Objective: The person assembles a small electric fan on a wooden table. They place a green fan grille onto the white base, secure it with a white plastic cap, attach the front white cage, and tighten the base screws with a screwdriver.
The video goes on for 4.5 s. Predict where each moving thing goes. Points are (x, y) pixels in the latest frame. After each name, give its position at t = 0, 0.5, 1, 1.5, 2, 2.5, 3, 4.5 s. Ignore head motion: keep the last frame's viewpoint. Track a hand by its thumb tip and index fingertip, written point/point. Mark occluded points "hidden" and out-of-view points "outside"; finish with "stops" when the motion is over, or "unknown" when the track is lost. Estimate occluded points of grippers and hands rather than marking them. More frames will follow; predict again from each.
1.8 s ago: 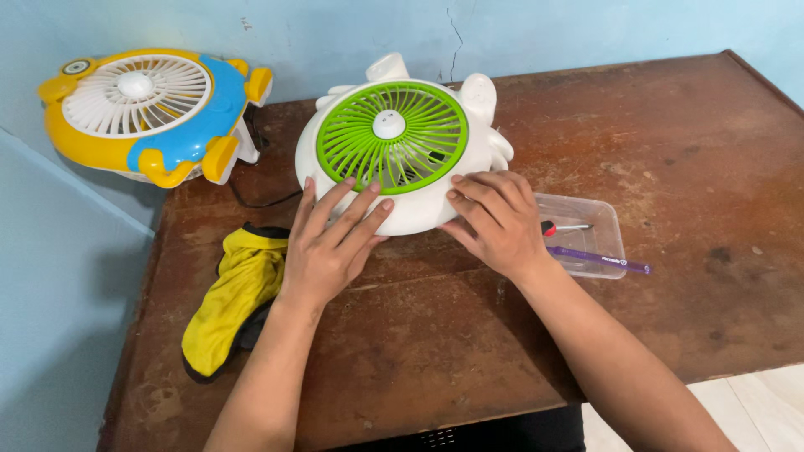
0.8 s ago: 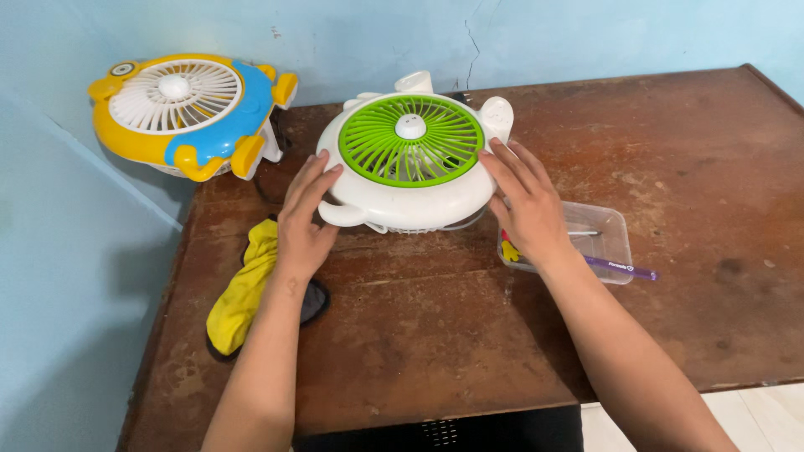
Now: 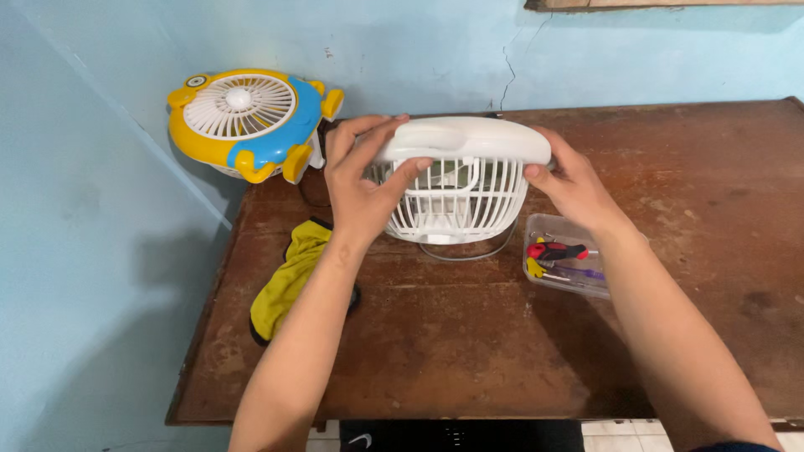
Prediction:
white fan with green grille: (452, 176) (443, 168) (441, 163) (439, 165) (441, 163) (436, 157) (423, 151) (453, 142)
left hand: (427, 167)/(402, 124) (364, 167)/(353, 134) (362, 191)/(354, 152) (359, 198)/(357, 180) (363, 202)/(359, 178) (364, 188)/(345, 145) (368, 200)/(350, 161) (505, 269)/(503, 263)
right hand: (524, 165)/(524, 131) (521, 149)/(515, 133) (523, 164)/(518, 145) (527, 181)/(519, 160) (525, 184)/(516, 158) (518, 186)/(536, 141) (504, 186)/(525, 153) (578, 221)/(565, 206)

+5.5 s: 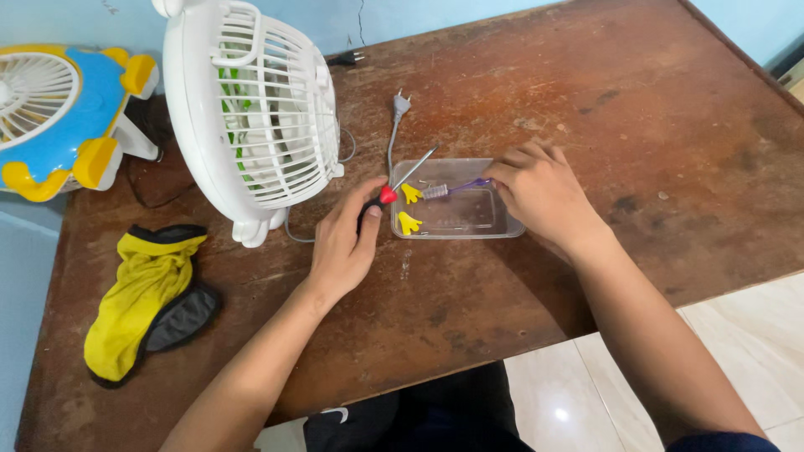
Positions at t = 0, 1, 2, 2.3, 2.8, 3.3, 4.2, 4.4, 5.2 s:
red and black screwdriver: (388, 195) (368, 212) (349, 215) (349, 224) (342, 218) (342, 218) (335, 222) (332, 220) (346, 235)
purple toothbrush: (477, 183) (476, 161) stops
small metal screw: hidden hidden (407, 161) (404, 188) (399, 182) (400, 184) (400, 191) (401, 192) (363, 173)
left hand: (375, 206)/(381, 177) (372, 219)/(370, 201) (351, 221)/(353, 203) (347, 237)/(350, 212) (342, 233)/(343, 205) (338, 238)/(343, 207) (331, 240)/(341, 211) (317, 239)/(337, 209) (355, 239)/(332, 218)
right hand: (499, 186)/(488, 176) (436, 186)/(425, 174) (414, 161)/(407, 144) (407, 168)/(396, 168) (410, 178)/(399, 171) (411, 186)/(407, 176) (408, 192)/(403, 183) (411, 194)/(403, 187) (357, 267)/(356, 221)

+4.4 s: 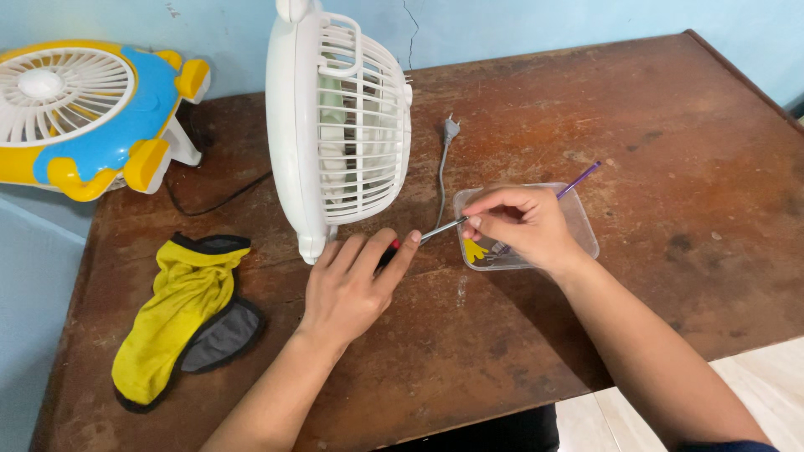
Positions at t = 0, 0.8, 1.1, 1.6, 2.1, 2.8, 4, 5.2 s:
red and black screwdriver: (402, 244) (413, 260) (415, 246) (431, 236) (421, 236) (416, 236) (408, 234) (418, 229)
small metal screw: (466, 218) (438, 198) (421, 173) (373, 225) (346, 243) (342, 244) hidden hidden
left hand: (384, 262)/(413, 233) (429, 265)/(410, 241) (431, 259)/(403, 232) (321, 260)/(291, 245) (336, 259)/(309, 247) (336, 257)/(311, 254) (344, 260)/(318, 258) (344, 265)/(305, 216)
right hand: (477, 221)/(469, 213) (419, 294)/(420, 245) (428, 283)/(422, 229) (449, 251)/(427, 222) (442, 248)/(411, 223) (436, 248)/(404, 224) (431, 246)/(406, 221) (446, 232)/(435, 216)

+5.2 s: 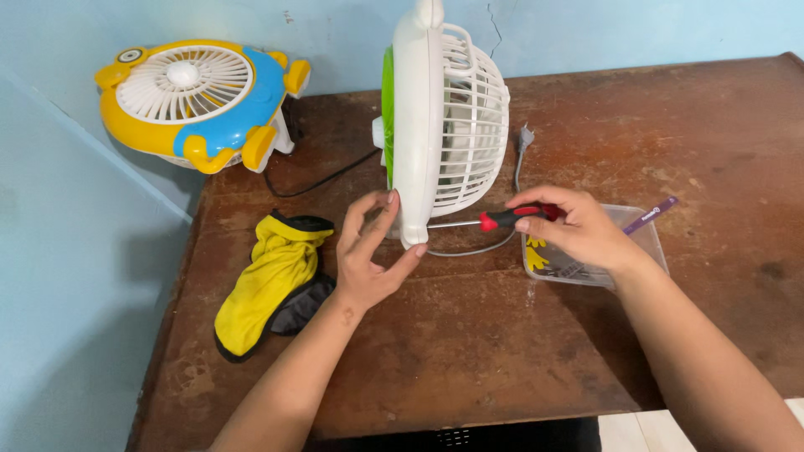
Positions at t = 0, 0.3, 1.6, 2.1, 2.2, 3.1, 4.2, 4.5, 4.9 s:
left hand: (425, 245)/(399, 194) (427, 247)/(401, 198) (414, 243)/(414, 227) (419, 234)/(416, 229) (420, 233)/(418, 223) (432, 236)/(412, 234) stops
right hand: (521, 226)/(510, 210) (524, 201)/(510, 211) (545, 222)/(534, 197) (542, 187)/(527, 198) (543, 186)/(533, 194) (529, 189)/(524, 218) (542, 222)/(526, 196) (536, 186)/(524, 200) (544, 227)/(531, 209)

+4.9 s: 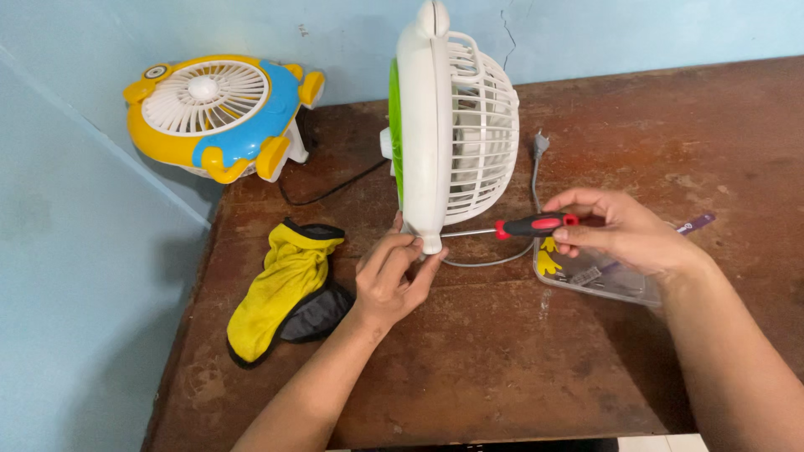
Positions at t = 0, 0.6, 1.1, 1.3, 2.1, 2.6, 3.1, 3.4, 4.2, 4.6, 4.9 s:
right hand: (561, 239)/(547, 220) (554, 208)/(554, 239) (551, 245)/(541, 216) (545, 236)/(532, 218) (548, 235)/(537, 218) (529, 227)/(526, 225) (534, 229)/(521, 217) (529, 218)/(533, 219) (537, 204)/(538, 236) (541, 239)/(536, 217) (536, 207)/(536, 239)

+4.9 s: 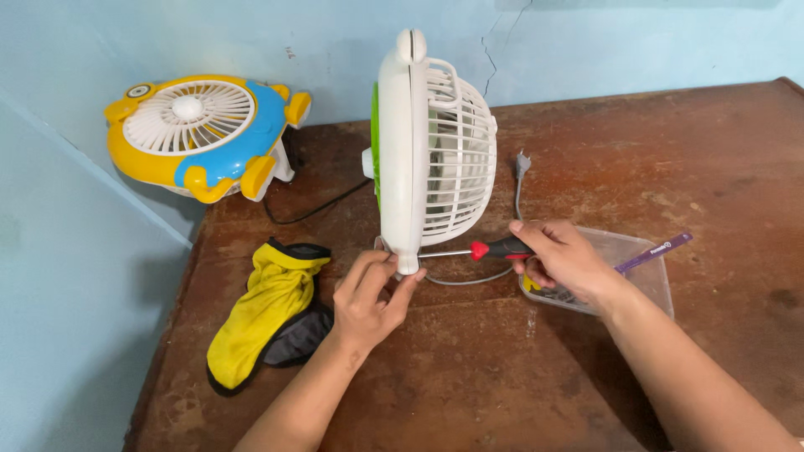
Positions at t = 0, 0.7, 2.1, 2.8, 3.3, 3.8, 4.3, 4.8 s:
left hand: (419, 270)/(395, 266) (416, 277)/(395, 269) (417, 278)/(385, 251) (408, 274)/(387, 263) (408, 269)/(385, 270) (412, 274)/(391, 269) stops
right hand: (514, 227)/(516, 258) (513, 252)/(503, 255) (517, 269)/(507, 243) (517, 274)/(509, 243) (516, 237)/(494, 243) (512, 272)/(509, 245) (516, 239)/(516, 239) (508, 254)/(496, 239)

